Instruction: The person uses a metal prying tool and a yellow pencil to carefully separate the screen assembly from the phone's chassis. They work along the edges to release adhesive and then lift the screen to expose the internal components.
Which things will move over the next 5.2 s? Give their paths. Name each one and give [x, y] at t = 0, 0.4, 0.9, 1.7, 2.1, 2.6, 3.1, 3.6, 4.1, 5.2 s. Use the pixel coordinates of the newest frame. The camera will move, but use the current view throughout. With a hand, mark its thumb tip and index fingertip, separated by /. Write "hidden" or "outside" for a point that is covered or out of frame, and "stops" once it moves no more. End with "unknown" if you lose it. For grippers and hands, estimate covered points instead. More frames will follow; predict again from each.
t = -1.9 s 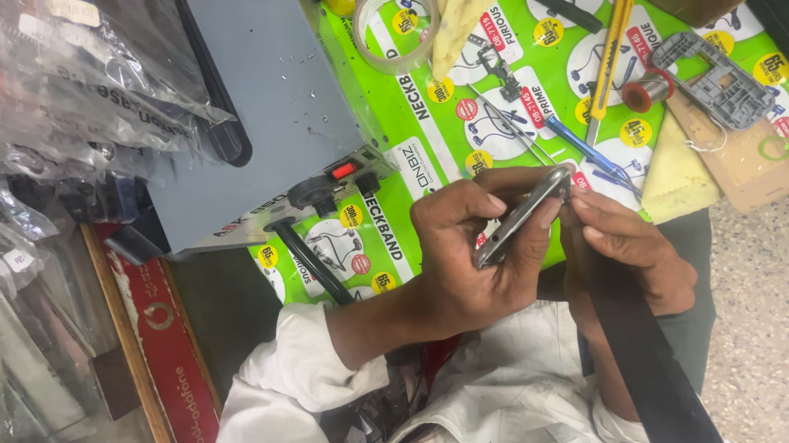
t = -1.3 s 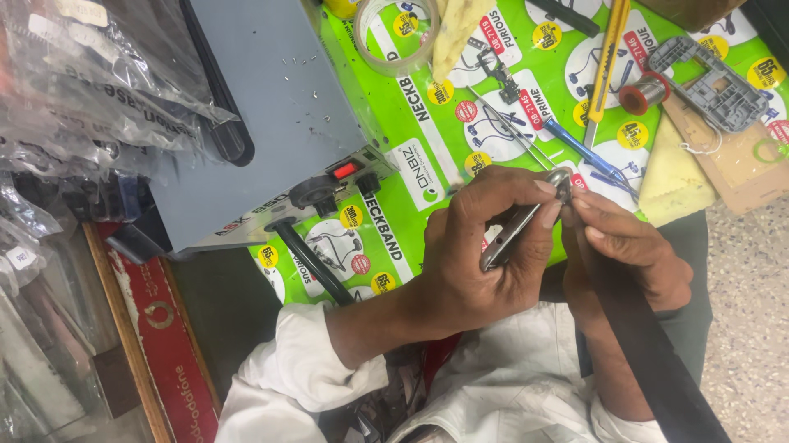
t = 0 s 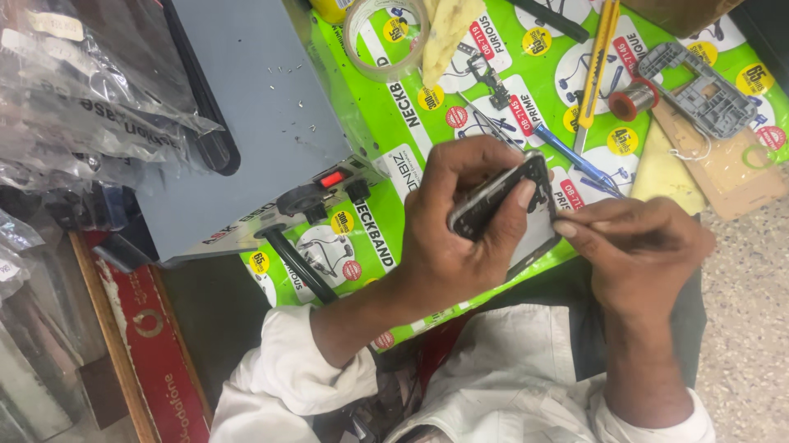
phone chassis: [508, 215] [504, 210] [505, 198] [514, 207] [474, 180] [462, 169] [473, 168] [528, 156] [603, 157] [541, 201]
black card with gold lettering: [641, 228] [688, 188] [702, 116] [579, 100] stops
left hand: [526, 188]/[499, 159] [515, 166]/[490, 135] [508, 151]/[484, 122] [527, 238]/[476, 127] [507, 183]/[455, 130] [506, 162]/[473, 131] [527, 167]/[461, 135] [525, 177]/[510, 141] [524, 173]/[536, 150] [483, 140]/[514, 179]
right hand: [564, 224]/[598, 231] [571, 232]/[600, 221] [588, 183]/[650, 131] [582, 222]/[590, 207] [584, 220]/[554, 206] [544, 209]/[542, 184] [550, 214]/[537, 192] [565, 191]/[550, 171] [554, 197]/[588, 155] [582, 194]/[604, 172]

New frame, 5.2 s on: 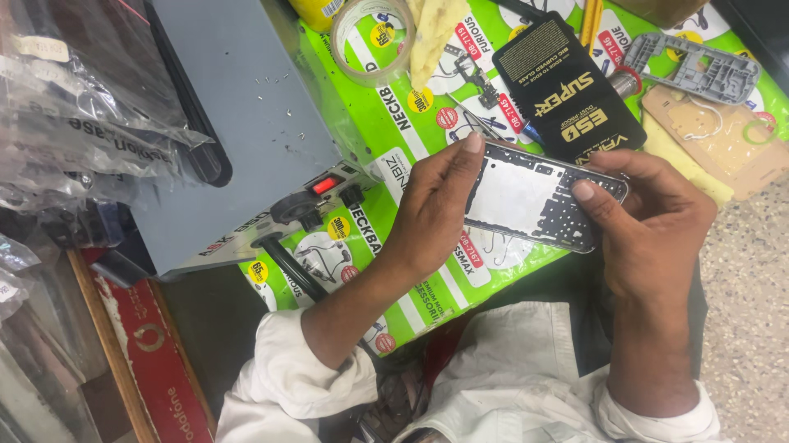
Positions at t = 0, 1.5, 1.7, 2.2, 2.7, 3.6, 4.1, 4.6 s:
phone chassis: [536, 197] [454, 190] [437, 189] [490, 189] [538, 204] [518, 192] [516, 203] [525, 211]
left hand: [474, 140]/[508, 177] [483, 179]/[455, 163] [473, 176]/[435, 162] [512, 188]/[490, 163] [552, 204]/[535, 176] [508, 185]/[494, 166] [508, 193]/[507, 172] [503, 197]/[506, 188]
right hand: [577, 189]/[598, 165] [503, 190]/[487, 168] [480, 187]/[472, 161] [513, 183]/[512, 150] [553, 189]/[547, 171] [582, 175]/[518, 171] [584, 195]/[511, 186] [591, 189]/[519, 188]

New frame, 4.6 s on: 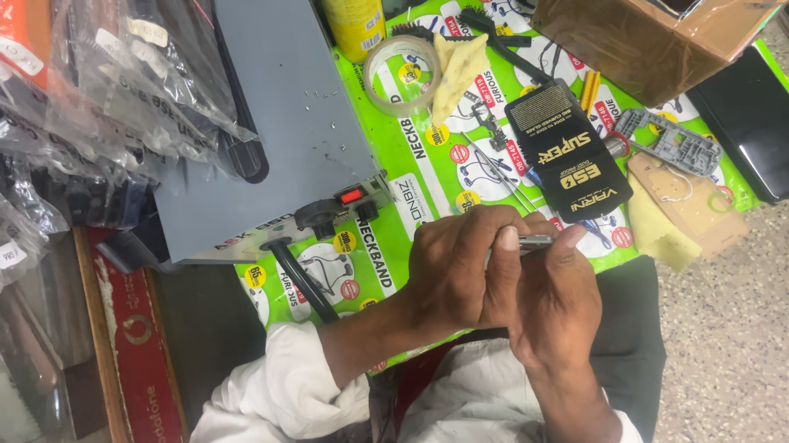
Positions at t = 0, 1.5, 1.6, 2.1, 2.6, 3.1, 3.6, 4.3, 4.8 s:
phone chassis: [524, 246] [513, 244] [513, 245] [523, 245] [509, 237] [466, 247] [449, 265] [465, 255] [456, 255]
metal tweezers (prying tool): [503, 176] [503, 176] [503, 176] [503, 176] [503, 176] [503, 176] [505, 177] [666, 232] [577, 237]
small oval metal phone part: hidden hidden hidden hidden hidden hidden hidden [578, 244] [501, 239]
left hand: [512, 229]/[513, 221] [484, 179]/[501, 222] [481, 179]/[503, 221] [499, 192]/[500, 232] [522, 204]/[509, 206] [503, 242]/[483, 200] [485, 242]/[466, 201] [475, 203]/[446, 189] [463, 203]/[454, 186]
right hand: [582, 234]/[517, 226] [577, 209]/[529, 194] [578, 210]/[531, 194] [596, 207]/[547, 191] [551, 222]/[537, 223] [596, 226]/[599, 214] [507, 215]/[520, 193] [598, 237]/[608, 231] [525, 246]/[546, 238]

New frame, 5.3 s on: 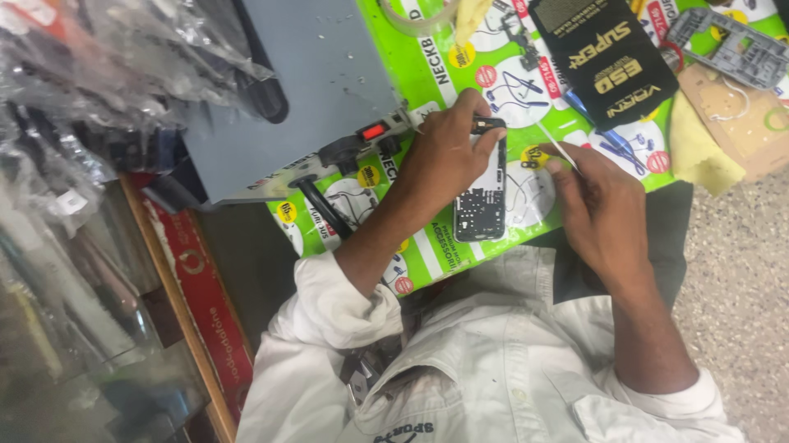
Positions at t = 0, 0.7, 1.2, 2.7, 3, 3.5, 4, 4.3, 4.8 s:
phone chassis: [481, 180] [494, 174] [493, 172] [498, 169] [498, 176] [499, 185] [502, 189] [506, 192] [506, 196]
metal tweezers (prying tool): [558, 148] [530, 163] [553, 84] [619, 169] [658, 190] [593, 239] [564, 244] [555, 233] [556, 229]
small oval metal phone part: [530, 164] [533, 133] [536, 104] [336, 95] stops
left hand: [502, 134]/[482, 112] [515, 124]/[496, 105] [514, 127]/[495, 106] [506, 109]/[495, 100] [506, 134]/[505, 96] [502, 132]/[503, 108] [497, 139]/[500, 111] stops
right hand: [551, 172]/[552, 152] [548, 171]/[550, 153] [547, 105]/[548, 106] [608, 155]/[601, 171] [661, 184]/[629, 184] [560, 219]/[577, 230] [541, 226]/[561, 239] [534, 210]/[556, 223] [532, 204]/[549, 222]

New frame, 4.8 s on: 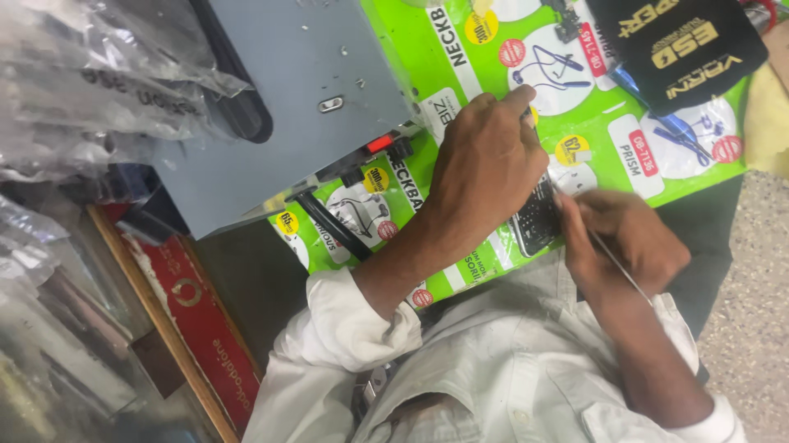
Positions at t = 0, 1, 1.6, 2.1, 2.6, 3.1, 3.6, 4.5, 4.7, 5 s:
phone chassis: [533, 187] [530, 186] [525, 184] [525, 156] [560, 145] [561, 196] [568, 220] [583, 219] [579, 211] [552, 198]
metal tweezers (prying tool): [610, 256] [617, 212] [621, 215] [690, 215] [737, 212] [654, 225] [622, 265] [613, 284] [614, 296] [602, 256]
left hand: [529, 122]/[526, 89] [520, 126]/[522, 90] [518, 120]/[519, 88] [531, 89]/[513, 68] [593, 113]/[574, 52] [572, 161]/[610, 116] [565, 207]/[638, 152] [598, 212]/[637, 174] [591, 213]/[637, 164] [565, 197]/[621, 125]
right hand: [562, 195]/[583, 215] [561, 173]/[584, 188] [561, 178]/[581, 196] [611, 199]/[641, 204] [671, 161]/[725, 175] [603, 165]/[624, 185] [576, 208]/[625, 227] [579, 226]/[630, 251] [567, 228]/[624, 249] [553, 223]/[594, 222]

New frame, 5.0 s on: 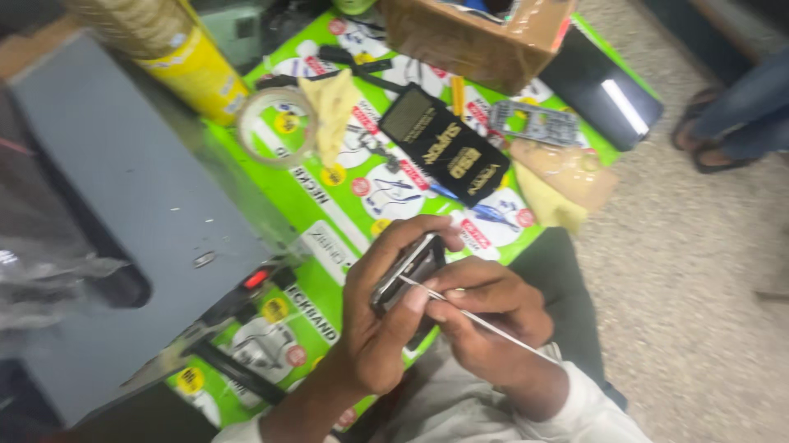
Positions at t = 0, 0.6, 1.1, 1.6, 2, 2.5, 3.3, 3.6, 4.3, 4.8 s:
phone chassis: [412, 285] [402, 285] [398, 293] [446, 287] [442, 287] [443, 286] [442, 283] [432, 271] [426, 270] [422, 291]
metal tweezers (prying tool): [478, 320] [466, 324] [467, 326] [521, 308] [515, 320] [506, 337] [502, 320] [510, 306] [509, 299] [508, 292]
left hand: [418, 282]/[439, 222] [421, 278]/[430, 239] [420, 281]/[425, 241] [452, 287]/[469, 245] [440, 287]/[467, 242] [454, 280]/[471, 240] [441, 281]/[467, 237] [446, 264]/[464, 229] [470, 257]/[462, 230] [422, 275]/[431, 218]
right hand: [435, 304]/[460, 294] [421, 294]/[447, 287] [421, 304]/[453, 294] [492, 284]/[514, 286] [480, 289]/[505, 293] [471, 291]/[506, 300] [466, 286]/[496, 290] [471, 269]/[497, 278] [483, 263]/[504, 276] [457, 276]/[485, 261]

